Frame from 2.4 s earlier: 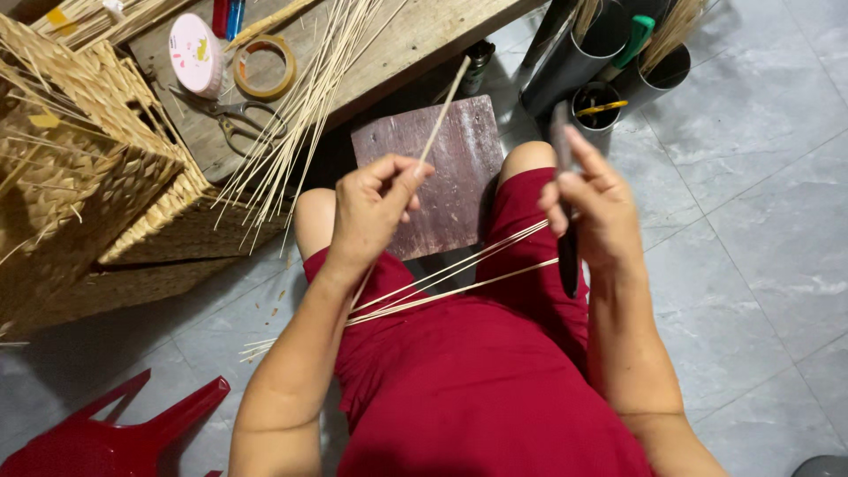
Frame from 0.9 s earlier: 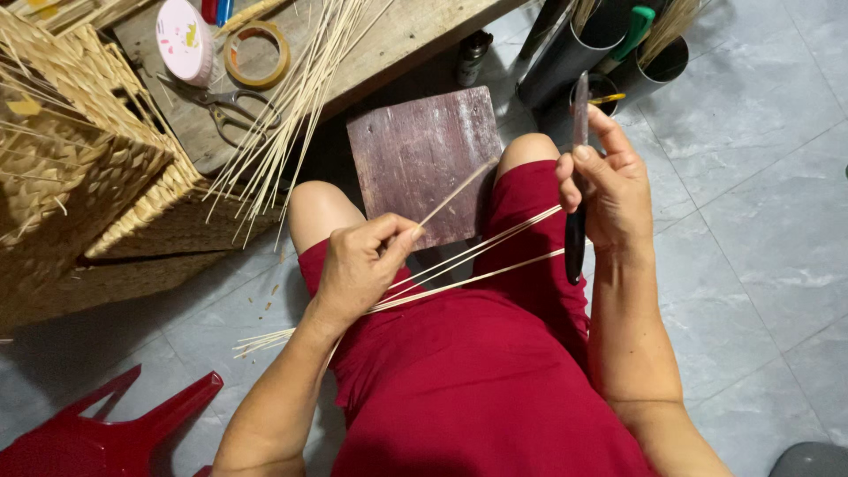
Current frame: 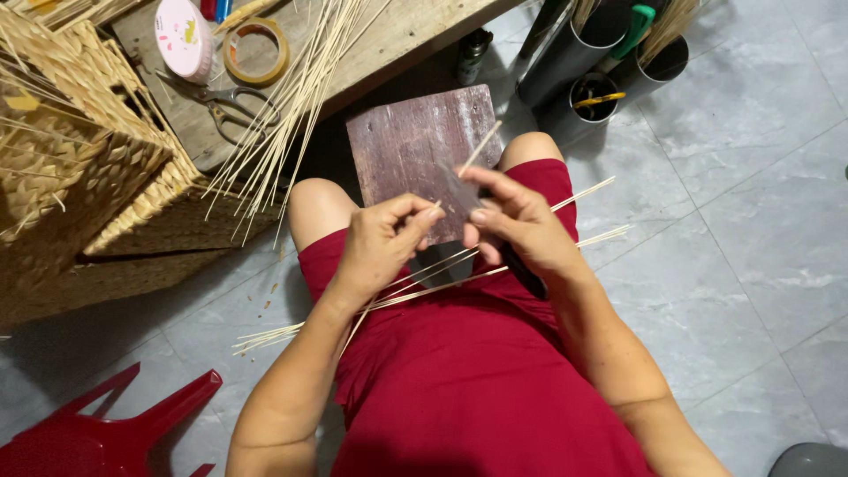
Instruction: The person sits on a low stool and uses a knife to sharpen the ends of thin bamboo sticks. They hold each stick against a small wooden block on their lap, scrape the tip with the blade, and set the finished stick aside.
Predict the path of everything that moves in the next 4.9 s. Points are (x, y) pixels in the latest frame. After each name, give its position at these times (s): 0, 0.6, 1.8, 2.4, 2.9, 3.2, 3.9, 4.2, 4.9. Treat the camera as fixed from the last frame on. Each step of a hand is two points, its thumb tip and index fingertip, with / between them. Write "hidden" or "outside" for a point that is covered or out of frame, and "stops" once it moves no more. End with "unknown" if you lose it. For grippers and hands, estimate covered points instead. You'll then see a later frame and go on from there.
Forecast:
black-handled knife: (488, 228) (524, 203) (600, 170) (550, 188) (505, 198) (501, 211) (492, 224) (494, 213) (497, 223)
thin bamboo stick: (416, 225) (450, 202) (440, 224) (509, 169) (506, 141) (513, 138) (509, 140) (513, 137) (383, 77)
left hand: (434, 215)/(439, 217) (418, 228)/(425, 231) (406, 242)/(411, 246) (417, 235)/(424, 236) (427, 222)/(434, 222) (426, 224)/(435, 222) (430, 219)/(437, 221) (425, 227)/(434, 227) (315, 174)/(323, 167)
right hand: (489, 206)/(476, 169) (517, 170)/(508, 144) (598, 131)/(594, 107) (531, 158)/(522, 135) (489, 173)/(476, 148) (484, 181)/(471, 153) (471, 194)/(457, 165) (473, 190)/(460, 163) (479, 197)/(466, 174)

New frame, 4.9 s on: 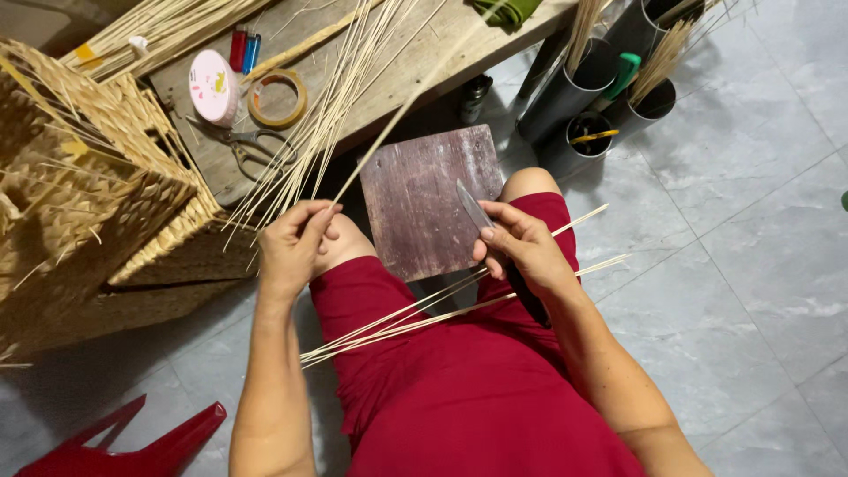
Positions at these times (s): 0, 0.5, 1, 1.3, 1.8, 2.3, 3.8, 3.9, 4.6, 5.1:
black-handled knife: (501, 252) (494, 255) (487, 263) (490, 262) (492, 264) (514, 260) (517, 254) (555, 239) (500, 259) (506, 249)
thin bamboo stick: (395, 122) (325, 121) (323, 97) hidden hidden hidden hidden hidden hidden hidden
pair of thin bamboo sticks: (431, 298) (431, 298) (431, 298) (431, 298) (431, 298) (431, 298) (451, 256) (445, 261) (471, 229) (482, 216)
left hand: (331, 208)/(339, 202) (257, 230)/(267, 224) (291, 184)/(295, 188) (292, 177)/(267, 159) unknown
right hand: (483, 228)/(470, 206) (479, 233)/(464, 215) (467, 239)/(452, 219) (470, 238)/(456, 219) (474, 243)/(459, 222) (502, 229)/(486, 210) (504, 226)/(494, 211) (548, 211)/(542, 194) (489, 232)/(479, 210) (493, 223)/(484, 202)

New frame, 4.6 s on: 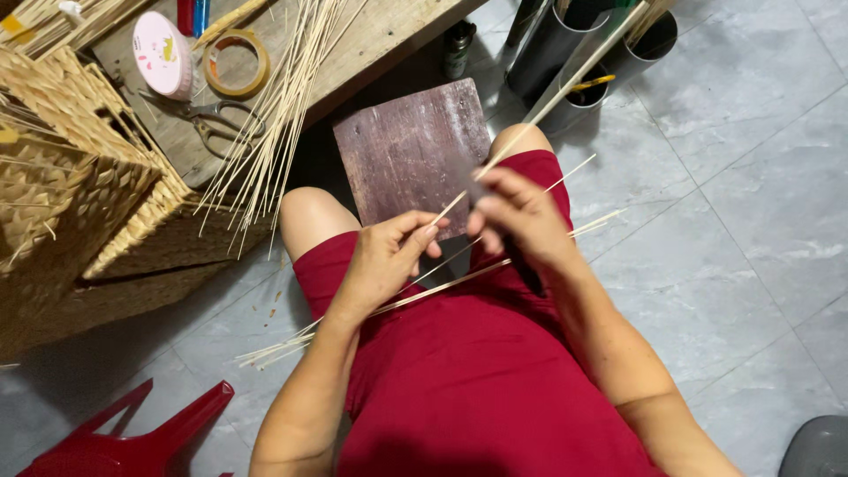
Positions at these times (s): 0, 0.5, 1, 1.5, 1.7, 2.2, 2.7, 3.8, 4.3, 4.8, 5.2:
black-handled knife: (497, 225) (503, 215) (467, 239) (509, 209) (489, 232) (536, 194) (503, 214) (483, 273) (473, 278) (504, 333) (487, 221)
pair of thin bamboo sticks: (464, 195) (475, 180) (477, 163) (468, 165) (469, 155) (469, 166) (468, 163) (402, 158) (404, 150) (375, 120) (429, 161)
left hand: (427, 231)/(437, 224) (418, 232)/(427, 231) (426, 218)/(433, 223) (421, 220)/(429, 222) (420, 218)/(429, 218) (421, 225)/(427, 222) (416, 221)/(422, 216) (384, 195)/(401, 192) (397, 164)/(411, 169) (382, 116)/(393, 110) (418, 197)/(426, 187)
right hand: (484, 197)/(471, 174) (487, 187)/(476, 164) (455, 222)/(437, 199) (498, 190)/(496, 137) (478, 220)/(489, 146) (523, 176)/(530, 117) (491, 206)/(474, 156) (465, 269)/(431, 250) (451, 280)/(416, 262) (490, 323)/(451, 323) (471, 203)/(452, 157)

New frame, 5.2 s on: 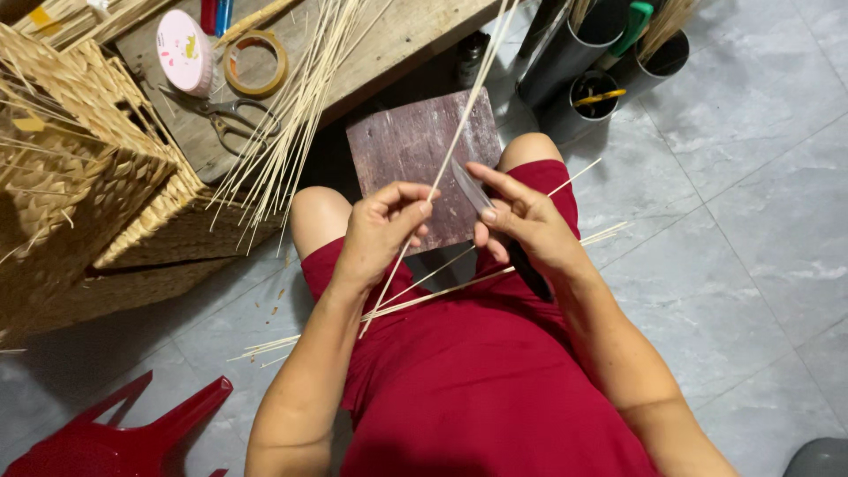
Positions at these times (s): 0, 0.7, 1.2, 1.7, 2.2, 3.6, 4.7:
black-handled knife: (498, 229) (488, 234) (506, 231) (509, 228) (558, 212) (520, 225) (511, 211)
pair of thin bamboo sticks: (444, 168) (461, 176) (445, 193) (448, 205) (444, 226) (432, 206) (434, 241)
left hand: (431, 203)/(439, 193) (426, 214)/(431, 212) (416, 236)/(420, 232) (408, 249)/(419, 249) (404, 267)/(410, 270) (388, 252)/(394, 254) (401, 268)/(407, 272)
right hand: (484, 211)/(466, 165) (472, 215)/(459, 190) (494, 207)/(483, 182) (501, 203)/(490, 179) (550, 183)/(547, 159) (521, 200)/(510, 165) (501, 189)/(487, 161)

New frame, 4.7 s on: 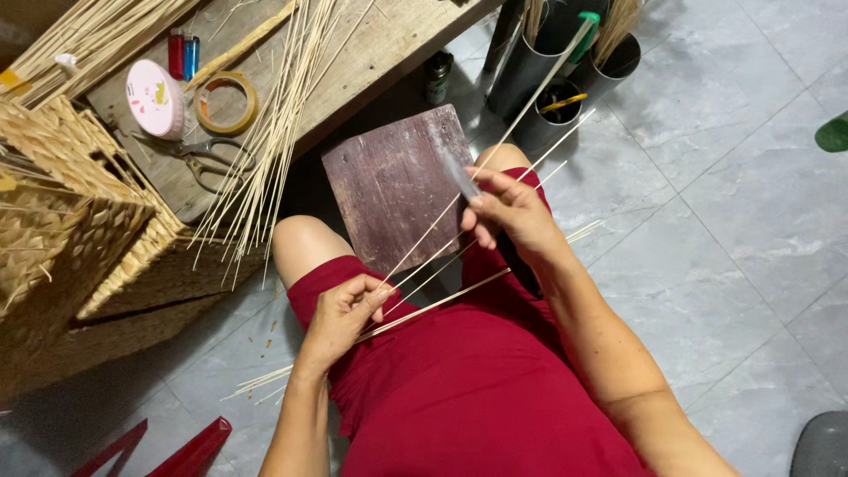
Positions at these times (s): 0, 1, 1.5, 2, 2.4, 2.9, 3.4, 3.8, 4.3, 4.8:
black-handled knife: (488, 220) (530, 192) (461, 242) (559, 196) (469, 261) (499, 215) (510, 212) (448, 238) (469, 222) (539, 199)
pair of thin bamboo sticks: (417, 257) (403, 246) (418, 224) (383, 248) (415, 255) (410, 242) (391, 223) (406, 243) (389, 260) (380, 265)
left hand: (388, 286)/(394, 290) (376, 283)/(387, 286) (397, 259)/(407, 262) (363, 284)/(374, 289) (406, 270)/(417, 276) (379, 280)/(390, 281) (366, 265)/(378, 265) (387, 272)/(399, 273) (367, 282)/(379, 282) (352, 288)/(365, 288)
right hand: (475, 200)/(460, 174) (519, 164)/(511, 146) (450, 229)/(432, 208) (548, 164)/(544, 142) (454, 248)/(433, 224) (489, 199)/(475, 193) (507, 193)/(492, 162) (439, 228)/(421, 211) (458, 212)/(444, 198) (530, 169)/(520, 158)

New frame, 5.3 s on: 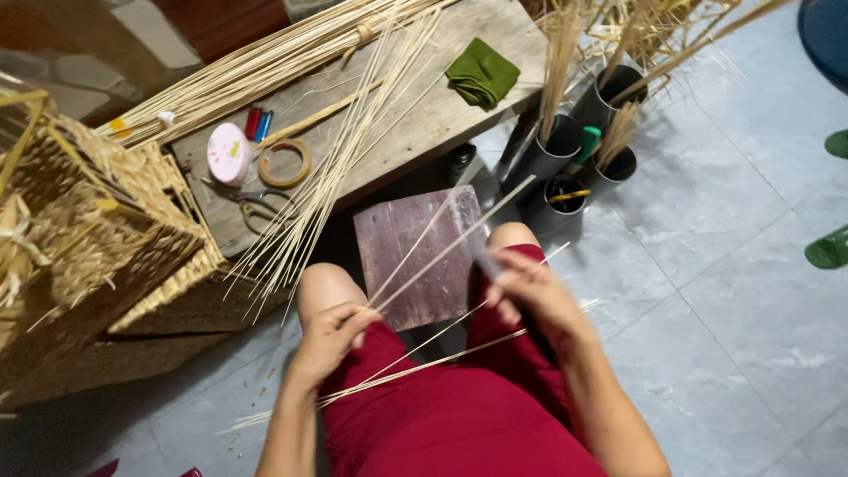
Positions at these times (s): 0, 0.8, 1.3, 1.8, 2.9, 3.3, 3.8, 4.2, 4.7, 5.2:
black-handled knife: (506, 289) (547, 276) (481, 295) (527, 258) (507, 278) (436, 346) (444, 304) (477, 290) (466, 295) (521, 264)
pair of thin bamboo sticks: (391, 291) (394, 289) (416, 297) (362, 293) (274, 223) (234, 244) (349, 265) (449, 263) (485, 213) (410, 284)
left hand: (373, 312)/(383, 314) (378, 316)/(387, 321) (395, 315)/(402, 320) (330, 317)/(340, 322) (234, 277)/(246, 272) (243, 247)/(249, 239) (381, 264)/(390, 253) (414, 287)/(415, 269) (425, 312)/(430, 287) (357, 328)/(374, 327)
right hand: (508, 273)/(496, 252) (535, 250)/(526, 225) (465, 274)/(452, 260) (523, 227)/(516, 214) (501, 250)/(489, 236) (423, 334)/(395, 306) (436, 281)/(422, 254) (469, 265)/(453, 242) (458, 273)/(447, 248) (515, 239)/(509, 220)

